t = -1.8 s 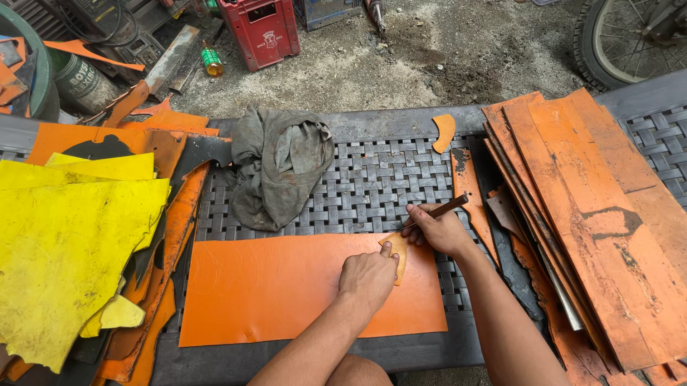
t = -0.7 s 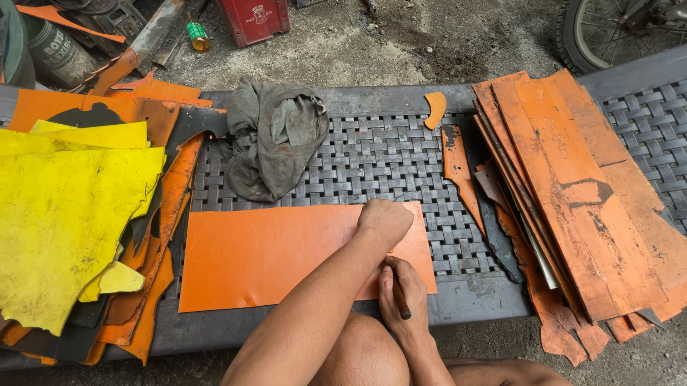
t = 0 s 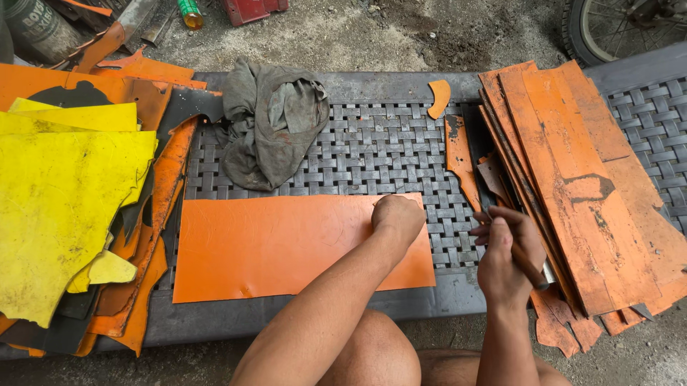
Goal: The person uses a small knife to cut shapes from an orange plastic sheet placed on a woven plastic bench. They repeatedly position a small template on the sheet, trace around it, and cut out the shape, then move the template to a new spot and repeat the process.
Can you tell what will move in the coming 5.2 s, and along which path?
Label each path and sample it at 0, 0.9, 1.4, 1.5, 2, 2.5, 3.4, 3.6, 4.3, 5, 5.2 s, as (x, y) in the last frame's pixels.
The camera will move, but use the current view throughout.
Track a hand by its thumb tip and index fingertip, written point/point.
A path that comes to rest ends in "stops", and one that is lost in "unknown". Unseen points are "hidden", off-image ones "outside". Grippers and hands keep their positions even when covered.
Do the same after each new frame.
small knife with brown wooden handle: (521, 261) (388, 186) (371, 204) (381, 179) (402, 161) (472, 230) (436, 280) (442, 280) (440, 277) (433, 267) (434, 265)
small curved orange template: hidden (394, 240) (389, 238) (389, 229) (390, 222) (391, 210) (325, 275) (362, 278) (411, 240) (414, 226) (415, 224)
left hand: (387, 232)/(392, 229) (408, 227)/(401, 225) (403, 229)/(397, 227) (401, 229)/(395, 228) (399, 232)/(389, 230) (411, 238)/(403, 227) (325, 296)/(305, 285) (342, 281)/(340, 269) (405, 261)/(397, 224) (405, 241)/(407, 214) (404, 239)/(407, 217)
right hand: (501, 221)/(489, 216) (368, 207)/(384, 215) (353, 203)/(357, 198) (354, 188)/(368, 190) (379, 170)/(388, 182) (443, 220)/(447, 221) (428, 262)/(433, 258) (434, 260)/(438, 256) (417, 266)/(426, 242) (410, 252)/(418, 232) (413, 251)/(421, 232)

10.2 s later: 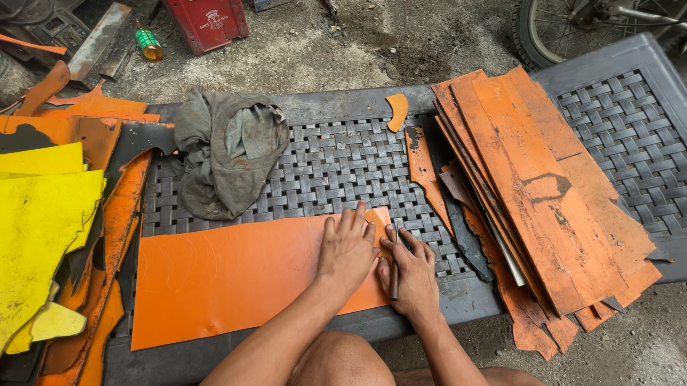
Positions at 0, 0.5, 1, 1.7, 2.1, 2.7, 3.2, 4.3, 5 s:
small knife with brown wooden handle: (394, 272) (436, 216) (422, 209) (428, 298) (412, 291) (409, 288) (485, 251) (350, 216) (367, 180)
small curved orange template: (377, 228) (383, 228) (376, 218) (381, 230) hidden hidden hidden (377, 249) (373, 235)
left hand: (374, 252)/(367, 223) (369, 248)/(375, 228) (368, 248)/(375, 229) (374, 242)/(368, 244) (374, 239)/(375, 237) (391, 236)/(390, 235) (387, 242)/(391, 239) (421, 241)/(408, 235) (393, 251)/(383, 236)
right hand: (382, 262)/(384, 241) (416, 197)/(400, 205) (396, 197)/(387, 208) (407, 264)/(394, 271) (394, 268)/(382, 262) (386, 267)/(384, 264) (457, 213)/(453, 221) (343, 222)/(351, 220) (347, 191)/(363, 201)

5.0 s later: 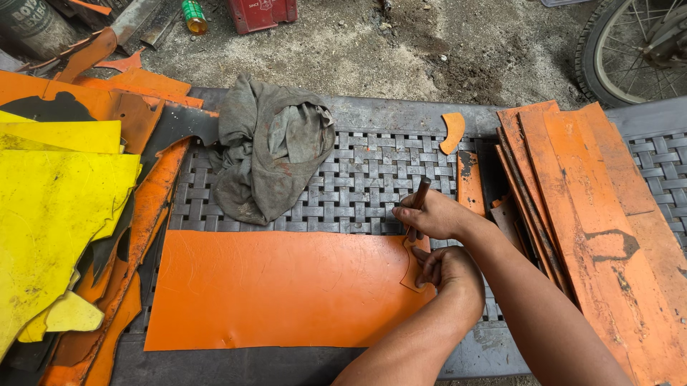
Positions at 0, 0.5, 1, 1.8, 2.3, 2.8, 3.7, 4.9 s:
small knife with brown wooden handle: (416, 204) (521, 253) outside outside outside outside (481, 301) (490, 316)
small curved orange template: (413, 263) (411, 257) (339, 336) (374, 327) (421, 315) (351, 277) (243, 326) (242, 298)
rectangular orange plastic sheet: (292, 289) (292, 289) (292, 289) (292, 289) (292, 289) (292, 289) (365, 275) (370, 287)
left hand: (433, 285)/(423, 265) (438, 275)/(431, 264) (330, 367)/(328, 343) (363, 343)/(308, 292) (409, 329)/(388, 274) (342, 290)/(331, 275) (236, 345)/(239, 320) (240, 308)/(229, 299)
right hand: (394, 212)/(408, 225) (491, 230)/(481, 244) (514, 364)/(503, 346) outside outside outside (457, 299)/(480, 296) (469, 306)/(493, 302)

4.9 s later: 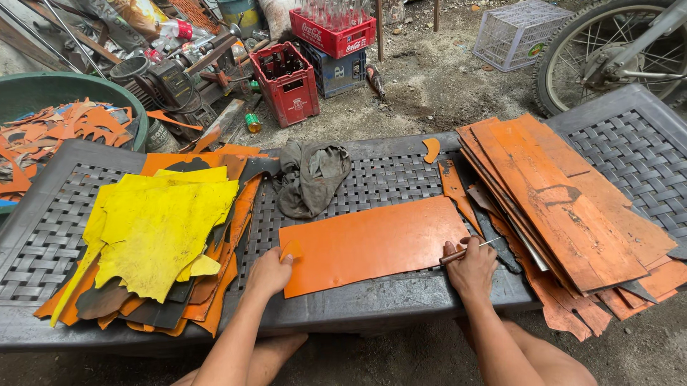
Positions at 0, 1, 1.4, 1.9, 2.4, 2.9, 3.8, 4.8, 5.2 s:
small knife with brown wooden handle: (464, 252) (482, 270) (488, 289) (378, 278) (381, 280) (382, 279) (327, 312) (327, 311) (331, 307)
small curved orange template: (291, 252) (302, 265) (292, 286) (286, 276) (291, 307) (266, 296) (296, 304) stops
rectangular orange plastic sheet: (375, 244) (382, 253) (384, 266) (377, 268) stops
left hand: (290, 255)/(283, 256) (299, 267)/(288, 274) (286, 289)/(282, 297) (278, 283)/(276, 278) (284, 302)/(283, 296) (276, 307)/(271, 300) (305, 321)/(285, 304) (309, 323)/(292, 305) (309, 322)/(292, 306)
right hand: (446, 246)/(465, 244) (461, 261)/(482, 264) (467, 274)/(485, 277) (364, 270)/(370, 258) (367, 270)/(372, 261) (368, 270)/(373, 261) (304, 328)/(305, 310) (304, 325)/(304, 308) (311, 320)/(307, 306)

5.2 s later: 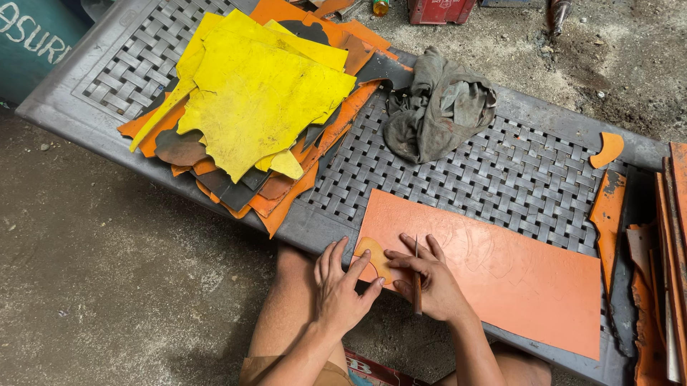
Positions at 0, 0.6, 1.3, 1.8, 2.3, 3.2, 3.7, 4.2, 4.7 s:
small knife with brown wooden handle: (416, 285) (417, 285) (417, 285) (416, 285) (419, 281) (399, 210) (430, 306) (412, 337) (413, 329)
left hand: (380, 282)/(368, 255) (378, 281)/(368, 257) (378, 282)/(368, 255) (380, 279)/(365, 255) (380, 285)/(376, 285) (373, 283)/(369, 261) (376, 280)/(370, 266) (390, 260)/(387, 262) (391, 261)/(387, 263)
right hand: (388, 287)/(388, 267) (388, 288)/(388, 273) (387, 291)/(389, 274) (389, 289)/(390, 274) (392, 279)/(395, 266) (375, 210)/(374, 228) (408, 280)/(408, 299) (394, 312)/(390, 301) (394, 305)/(391, 297)

